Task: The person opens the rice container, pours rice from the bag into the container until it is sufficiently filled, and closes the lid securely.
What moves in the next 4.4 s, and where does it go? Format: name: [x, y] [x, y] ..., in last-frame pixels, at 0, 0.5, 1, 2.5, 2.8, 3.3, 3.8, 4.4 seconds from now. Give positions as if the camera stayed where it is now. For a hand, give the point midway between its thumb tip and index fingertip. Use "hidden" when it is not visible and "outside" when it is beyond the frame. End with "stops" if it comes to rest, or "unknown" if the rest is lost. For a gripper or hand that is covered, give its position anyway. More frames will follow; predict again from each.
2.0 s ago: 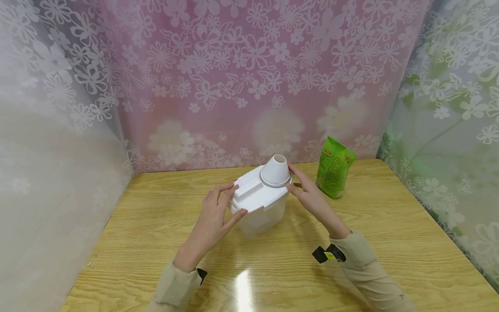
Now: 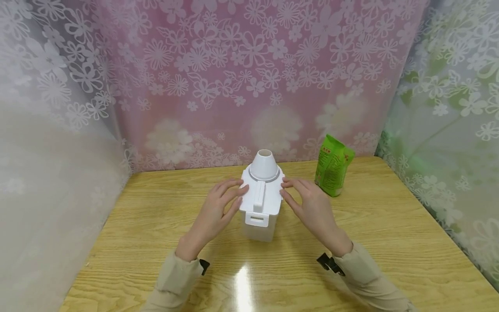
left hand: [250, 194] [253, 197] [253, 197] [243, 189] [243, 188] [246, 184] [247, 186] [250, 187]
right hand: [286, 190] [285, 186] [285, 185] [265, 198] stops

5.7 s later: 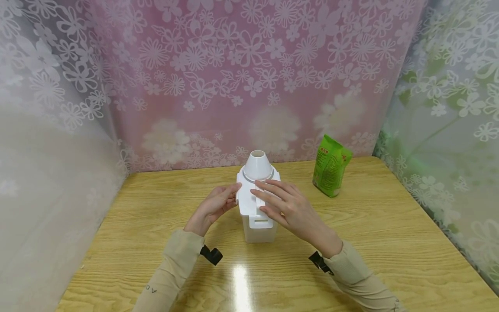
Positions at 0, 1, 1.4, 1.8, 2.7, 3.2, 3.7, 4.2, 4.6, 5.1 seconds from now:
left hand: [248, 189] [244, 185] [240, 180] [245, 183] [255, 194] stops

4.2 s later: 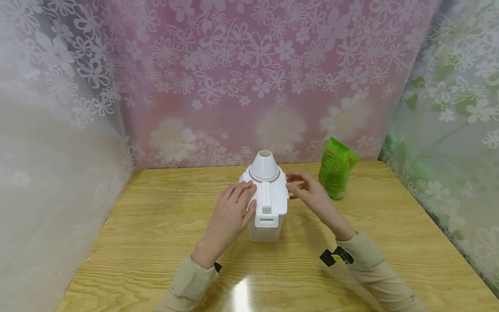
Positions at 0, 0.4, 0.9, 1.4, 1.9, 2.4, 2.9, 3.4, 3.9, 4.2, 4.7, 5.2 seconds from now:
right hand: [291, 179] [288, 186] [288, 186] [288, 186] [288, 186] [287, 186] [291, 177] [285, 184] [282, 194] [281, 193] [281, 193] [285, 192]

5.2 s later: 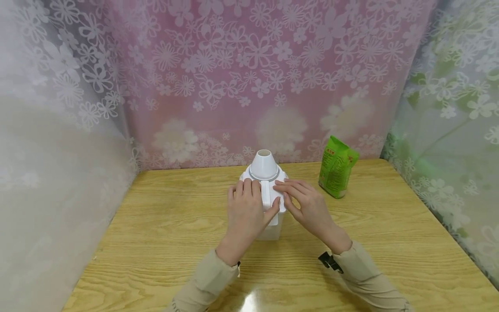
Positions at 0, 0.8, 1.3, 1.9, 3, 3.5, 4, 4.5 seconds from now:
white lid with cone-shaped cup: [265, 186] [262, 181] [242, 172] [215, 174] [212, 196] [210, 197] [203, 196] [203, 196]
left hand: [271, 194] [263, 191] [238, 187] [213, 190] [210, 205] [212, 209] [213, 207] [230, 187]
right hand: [284, 191] [290, 182] [288, 184] [286, 189] [285, 190] unknown

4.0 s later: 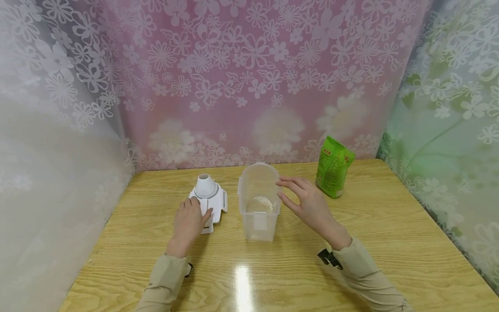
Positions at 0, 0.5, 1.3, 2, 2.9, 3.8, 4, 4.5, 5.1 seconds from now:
left hand: [210, 208] [227, 187] [249, 187] stops
right hand: [283, 190] [282, 190] [283, 188] [284, 187] [350, 155] [340, 166] [340, 166] [338, 169] [336, 173]

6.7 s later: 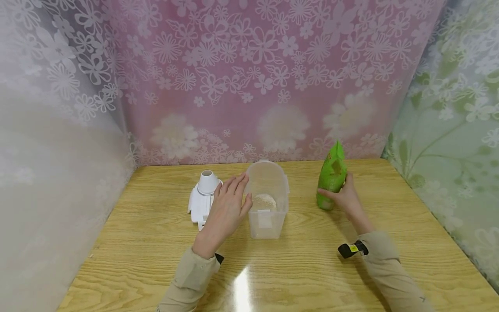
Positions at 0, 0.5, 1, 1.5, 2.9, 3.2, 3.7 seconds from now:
green rice bag: [332, 176] [331, 176] [331, 176] [328, 180] [321, 187] [321, 187] [325, 183]
right hand: [335, 179] [333, 183] [334, 184] [331, 188] [320, 197] [319, 198] [321, 192]

